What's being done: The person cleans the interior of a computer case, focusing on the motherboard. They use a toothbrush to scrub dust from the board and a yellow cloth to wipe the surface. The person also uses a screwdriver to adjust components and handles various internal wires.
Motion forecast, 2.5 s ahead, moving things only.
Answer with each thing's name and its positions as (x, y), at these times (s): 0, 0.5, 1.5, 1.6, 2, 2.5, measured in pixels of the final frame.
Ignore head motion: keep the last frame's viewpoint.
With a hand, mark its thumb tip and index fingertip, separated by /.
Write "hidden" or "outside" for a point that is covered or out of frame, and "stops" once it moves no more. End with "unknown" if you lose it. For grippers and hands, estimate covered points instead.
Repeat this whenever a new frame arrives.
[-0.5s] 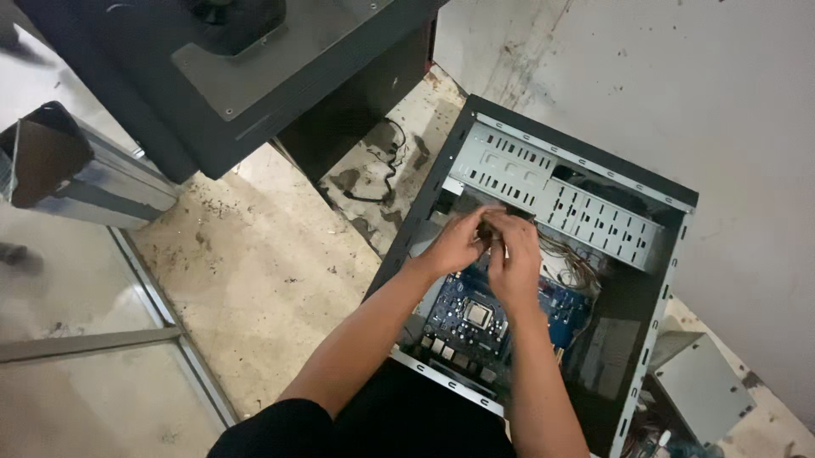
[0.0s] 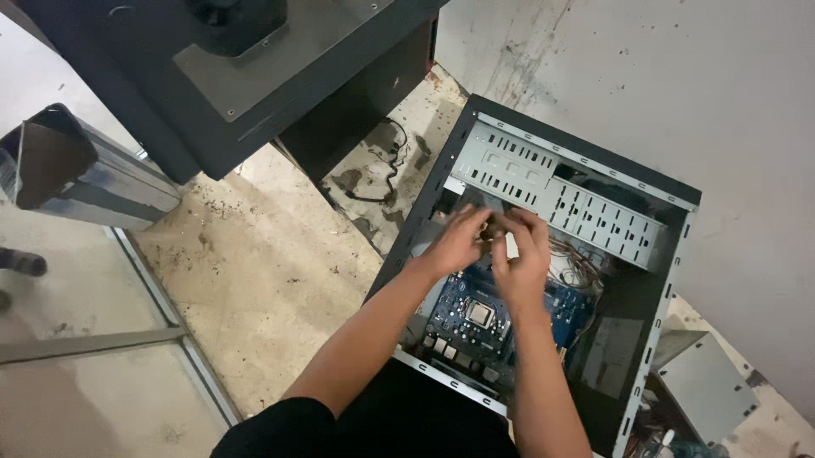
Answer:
left hand: (492, 238)/(499, 224) (489, 233)/(500, 226) (480, 250)/(494, 219) (476, 246)/(485, 213) (464, 242)/(470, 224) (462, 246)/(471, 228)
right hand: (504, 225)/(500, 219) (507, 231)/(494, 215) (493, 233)/(500, 215) (496, 231)/(496, 215) (503, 228)/(512, 220) (507, 238)/(520, 216)

